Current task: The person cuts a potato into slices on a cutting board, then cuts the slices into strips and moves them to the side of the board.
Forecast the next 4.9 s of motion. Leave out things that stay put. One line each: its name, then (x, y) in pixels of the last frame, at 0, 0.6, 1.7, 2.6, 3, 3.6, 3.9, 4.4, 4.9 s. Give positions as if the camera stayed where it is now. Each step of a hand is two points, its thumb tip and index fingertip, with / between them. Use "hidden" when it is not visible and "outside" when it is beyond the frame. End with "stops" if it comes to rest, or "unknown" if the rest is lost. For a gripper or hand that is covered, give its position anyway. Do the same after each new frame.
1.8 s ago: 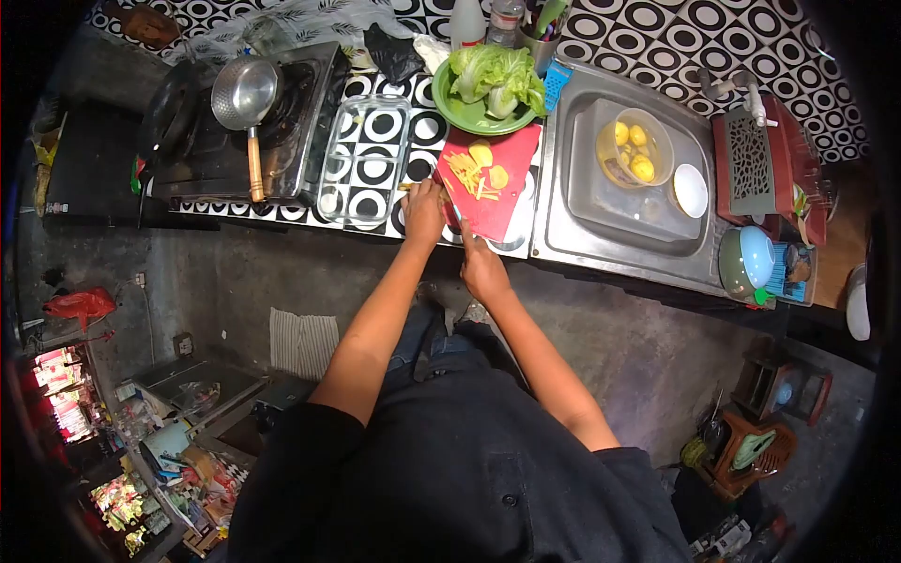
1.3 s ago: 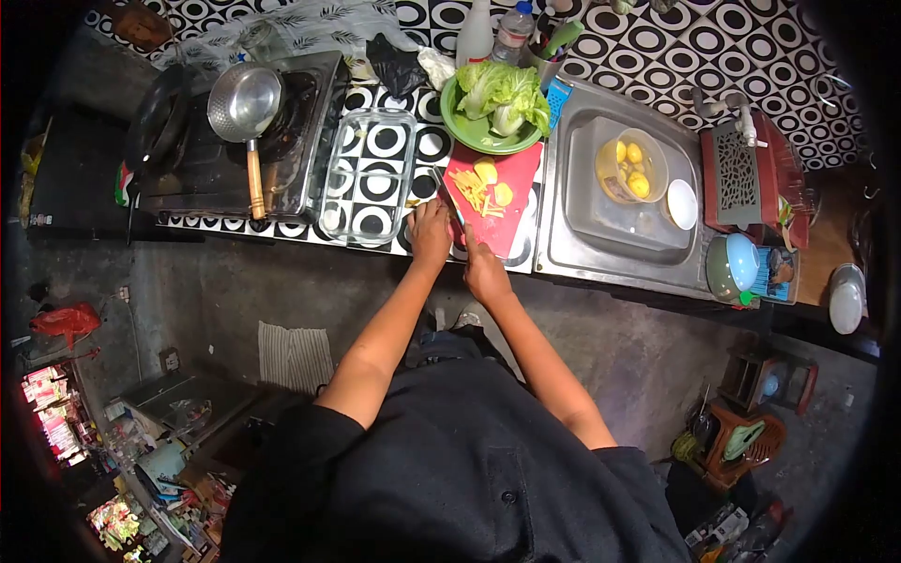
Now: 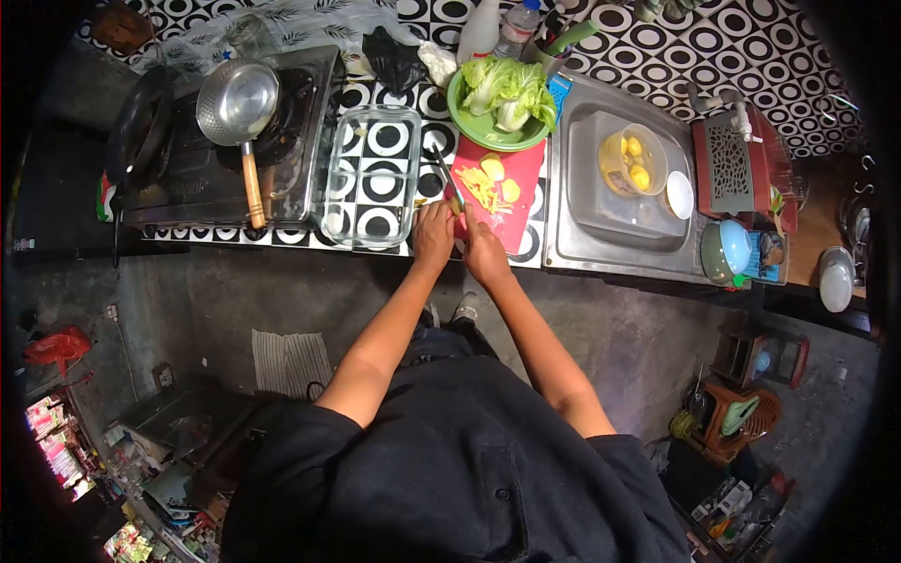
kitchen knife with light blue handle: (450, 183) (451, 177) (476, 218) (480, 221) (471, 211) (462, 207) (461, 207) (464, 205) (459, 213)
right hand: (471, 242)/(470, 202) (463, 232)/(470, 192) (489, 275)/(487, 239) (515, 274)/(504, 238) (505, 250)/(493, 220) (487, 247)/(484, 217) (482, 249)/(480, 220) (482, 241)/(481, 217) (474, 251)/(474, 226)

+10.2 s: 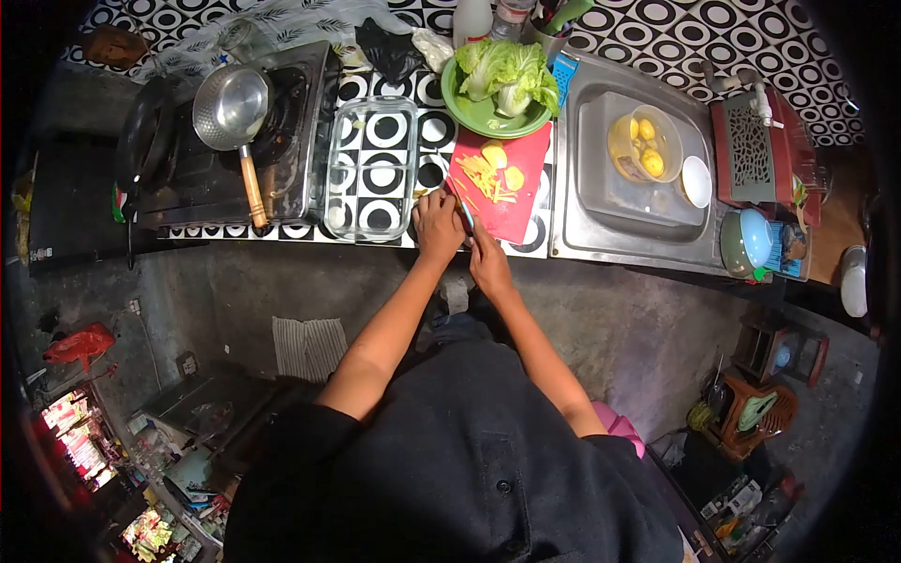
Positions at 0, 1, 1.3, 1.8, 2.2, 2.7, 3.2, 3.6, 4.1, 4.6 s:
kitchen knife with light blue handle: (460, 201) (459, 196) (459, 187) (466, 184) (464, 186) (462, 185) (456, 189) (451, 184) (447, 176) (446, 173)
right hand: (474, 242)/(475, 214) (469, 235)/(474, 208) (469, 233)/(474, 218) (475, 234)/(485, 231) (469, 229)/(481, 230) (472, 230)/(478, 228) (466, 229)/(473, 228) (464, 230)/(470, 227) (462, 222)/(469, 220) (456, 211)/(467, 212)

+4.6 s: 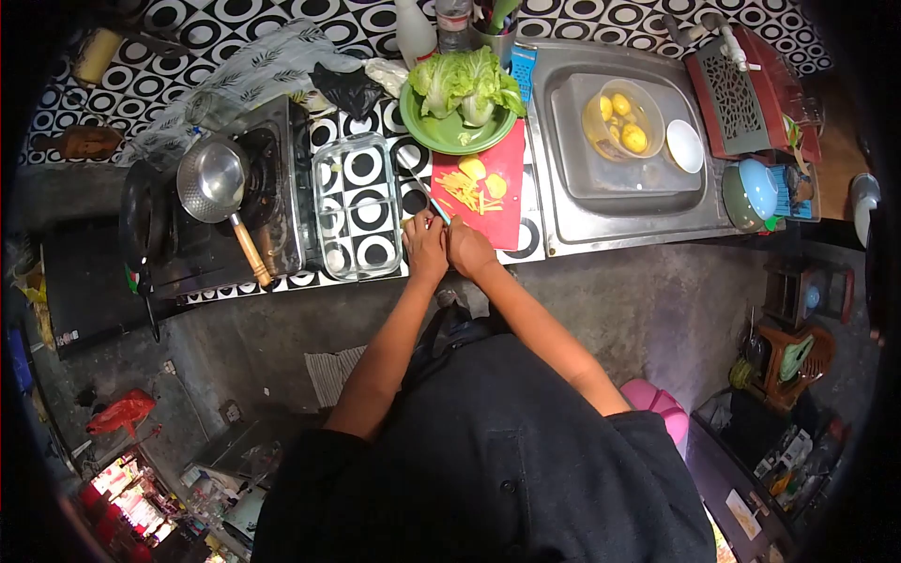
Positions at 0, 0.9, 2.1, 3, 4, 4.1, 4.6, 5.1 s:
kitchen knife with light blue handle: (428, 197) (455, 199) (465, 225) (440, 231) stops
peeled potato piece: hidden (446, 222) (444, 227) (436, 238) (437, 236) (437, 236) (438, 236) hidden
right hand: (445, 232)/(457, 230) (479, 236)/(489, 236) (494, 258)/(503, 257) (469, 265)/(472, 258) (470, 264)/(472, 255) stops

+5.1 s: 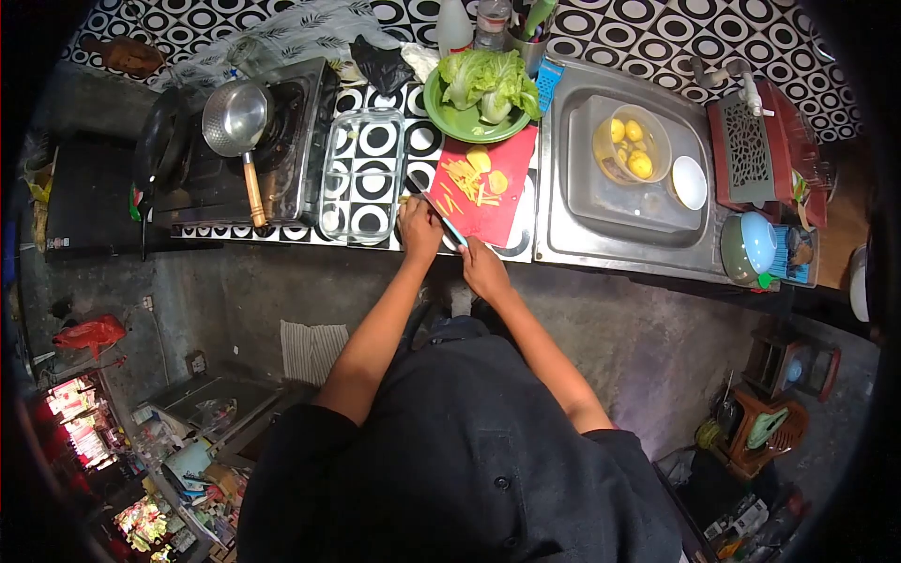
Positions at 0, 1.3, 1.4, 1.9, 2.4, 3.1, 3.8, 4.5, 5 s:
right hand: (462, 247)/(467, 243) (459, 244)/(468, 247) (458, 244)/(467, 247) (455, 240)/(465, 244) (454, 239)/(464, 242) (454, 236)/(464, 239) (452, 233)/(461, 235) stops

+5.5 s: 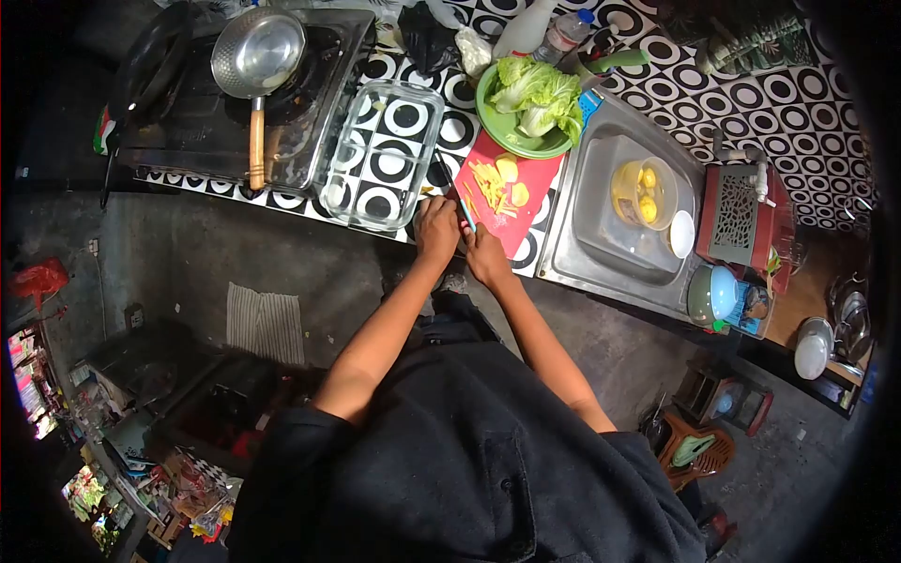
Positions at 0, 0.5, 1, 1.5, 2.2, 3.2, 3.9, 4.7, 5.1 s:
kitchen knife with light blue handle: (456, 193) (457, 192) (456, 189) (474, 190) (464, 203) (465, 212) stops
right hand: (466, 228)/(473, 237) (464, 223)/(470, 229) (460, 220)/(468, 225) (478, 212)/(485, 222) (474, 230)/(477, 230) (474, 253)/(477, 245) (473, 256)/(477, 244) (474, 254)/(478, 252) (475, 253)/(479, 257)

